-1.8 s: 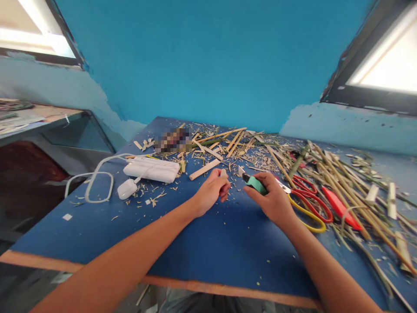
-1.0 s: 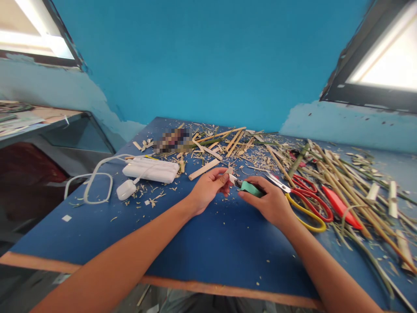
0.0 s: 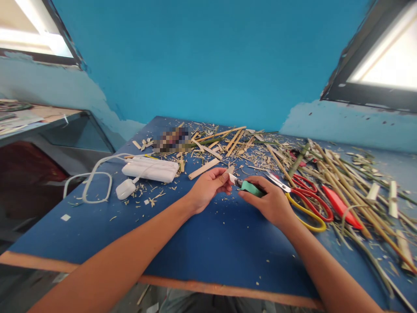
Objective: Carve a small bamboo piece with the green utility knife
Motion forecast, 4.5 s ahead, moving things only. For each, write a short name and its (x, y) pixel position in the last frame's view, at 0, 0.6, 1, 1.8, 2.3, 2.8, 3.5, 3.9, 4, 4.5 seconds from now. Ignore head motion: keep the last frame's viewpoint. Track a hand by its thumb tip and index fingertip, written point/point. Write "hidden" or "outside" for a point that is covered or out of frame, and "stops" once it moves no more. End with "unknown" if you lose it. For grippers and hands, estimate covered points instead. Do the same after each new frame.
small bamboo piece: (229, 173) (230, 175) (229, 174) (229, 174) (230, 176) (228, 175) (228, 175) (228, 182) stops
left hand: (232, 174)/(231, 178) (233, 176)/(230, 178) (233, 174)/(230, 178) (232, 175)/(231, 178) (232, 178)/(232, 180) (230, 181)/(231, 181) (230, 182)/(232, 181) (230, 191)/(229, 194) (231, 192)/(231, 194) (238, 192)/(230, 194)

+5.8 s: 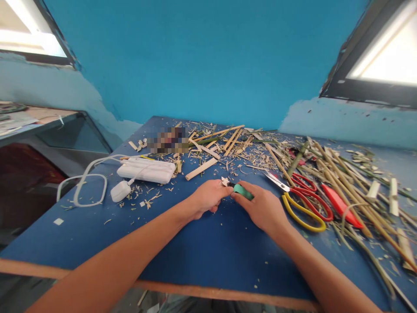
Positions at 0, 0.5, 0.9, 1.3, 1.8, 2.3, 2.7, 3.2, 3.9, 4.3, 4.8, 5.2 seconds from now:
green utility knife: (246, 193) (252, 186) (255, 183) (264, 201) (248, 192) (245, 194) (248, 190) (246, 192) (245, 193) (244, 192) (245, 189) (247, 195)
small bamboo piece: (225, 182) (223, 181) (226, 178) (223, 174) (219, 173) (215, 169) (217, 168) (223, 175) (223, 177) (224, 177) (225, 176) (226, 182)
left hand: (235, 189)/(227, 193) (231, 187)/(224, 193) (231, 181)/(232, 188) (225, 178)/(226, 188) (220, 175)/(224, 178) (226, 178)/(220, 173) (220, 172)/(223, 178) (226, 178)/(228, 185) (221, 181)/(224, 188) (221, 183)/(222, 191) (224, 183)/(224, 191) (226, 190)/(230, 192)
right hand: (235, 193)/(236, 188) (242, 184)/(245, 180) (247, 181)/(247, 181) (246, 185)/(244, 187) (238, 195)/(237, 186) (234, 200)/(234, 189) (238, 192)/(238, 185) (236, 195)/(235, 186) (235, 195)/(233, 186) (234, 192)/(233, 188) (235, 191)/(235, 182) (236, 200)/(232, 186)

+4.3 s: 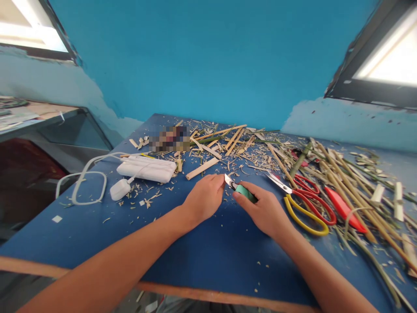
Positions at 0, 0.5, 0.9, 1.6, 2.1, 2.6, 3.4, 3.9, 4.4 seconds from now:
green utility knife: (246, 193) (247, 191) (249, 197) (249, 196) (252, 195) (255, 198) (263, 212) stops
small bamboo piece: (226, 177) (227, 177) (228, 182) (229, 184) (228, 185) (229, 187) stops
left hand: (222, 184)/(223, 192) (226, 184)/(225, 191) (228, 190)/(231, 193) (236, 192)/(223, 198) (230, 187)/(223, 199) (231, 193)/(224, 200) stops
right hand: (236, 193)/(235, 189) (237, 192)/(237, 182) (238, 202)/(234, 187) (240, 198)/(238, 192) (244, 191)/(242, 196) (245, 195)/(244, 200) (246, 198)/(240, 199) (246, 200)/(240, 200) (243, 198)/(240, 199)

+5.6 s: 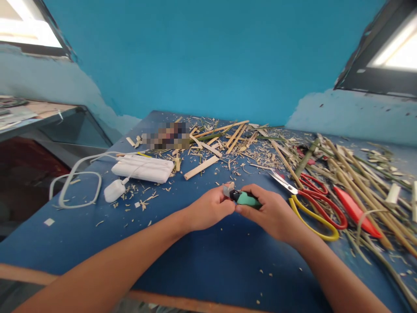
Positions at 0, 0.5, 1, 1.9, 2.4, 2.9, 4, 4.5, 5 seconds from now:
green utility knife: (250, 201) (254, 200) (254, 198) (252, 200) (252, 202) (253, 204) (265, 191) (251, 199) (252, 197)
small bamboo piece: (227, 190) (230, 190) (224, 185) (228, 191) (229, 188) (229, 190) (228, 183) (223, 183) (227, 183)
left hand: (232, 205)/(231, 208) (240, 199)/(225, 205) (231, 196)/(223, 198) (238, 197)/(224, 205) (238, 200)/(231, 203) (237, 203)/(226, 200) (239, 191)/(222, 197) (233, 186)/(229, 197) (236, 190)/(233, 192)
right hand: (236, 207)/(238, 199) (242, 205)/(243, 196) (242, 202)/(242, 197) (240, 201)/(240, 199) (239, 205)/(237, 201) (240, 207)/(237, 205) (251, 187)/(249, 187) (237, 204)/(240, 193) (239, 201)/(241, 191)

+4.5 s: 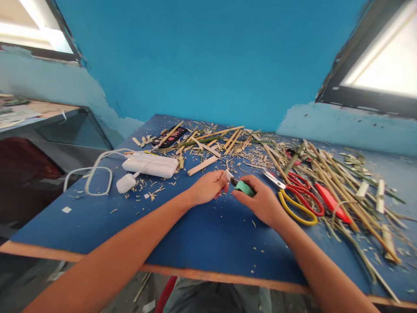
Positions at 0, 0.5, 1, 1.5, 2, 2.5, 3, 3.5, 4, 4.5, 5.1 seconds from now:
green utility knife: (246, 189) (248, 187) (256, 181) (249, 187) (250, 187) (249, 188) (248, 186) (247, 190) (248, 191) (247, 191) (251, 194)
small bamboo piece: (223, 176) (227, 176) (231, 175) (231, 174) (231, 174) (231, 176) (231, 178) (229, 181) (229, 182) stops
left hand: (232, 178)/(228, 188) (234, 181)/(232, 183) (236, 176)/(236, 185) (233, 177)/(232, 187) (231, 176)/(229, 188) (229, 182)/(227, 190) (231, 185)/(230, 191) (228, 187)/(229, 193) (239, 188)/(226, 196) (236, 186)/(227, 194) (242, 194)/(224, 198)
right hand: (235, 192)/(237, 185) (237, 190)/(238, 184) (248, 179)/(248, 176) (238, 190)/(238, 182) (239, 188)/(239, 181) (238, 187)/(238, 182) (237, 187)/(236, 179) (236, 195)/(235, 185) (238, 195)/(238, 192) (236, 193)/(237, 189) (240, 200)/(240, 194)

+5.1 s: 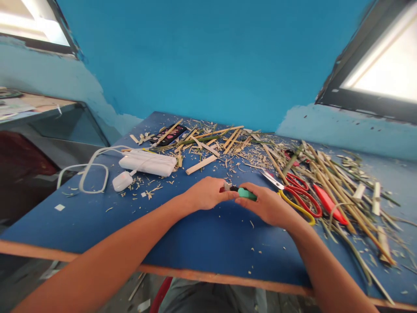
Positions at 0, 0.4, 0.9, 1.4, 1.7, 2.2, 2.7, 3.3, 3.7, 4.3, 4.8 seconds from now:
green utility knife: (249, 194) (244, 190) (250, 184) (245, 193) (246, 190) (249, 186) (245, 190) (247, 188) stops
small bamboo piece: (227, 184) (226, 180) (222, 174) (227, 180) (227, 180) (225, 173) (226, 176) (228, 174) (229, 175) (229, 175) (227, 177)
left hand: (241, 194)/(222, 198) (236, 186)/(220, 192) (233, 180)/(223, 186) (235, 188)/(226, 193) (236, 186)/(223, 193) (227, 176)/(229, 184) (226, 180)/(228, 188) (227, 178)/(228, 185) (227, 179)/(229, 181) (224, 184)/(227, 185) (227, 181)/(226, 186)
right hand: (238, 200)/(238, 194) (234, 193)/(236, 190) (240, 183)/(240, 182) (233, 195)/(233, 191) (234, 193)/(235, 187) (238, 186)/(239, 183) (233, 192)/(232, 185) (237, 189)/(235, 185) (238, 187)/(235, 186) (238, 185)/(237, 192) (235, 189)/(236, 179)

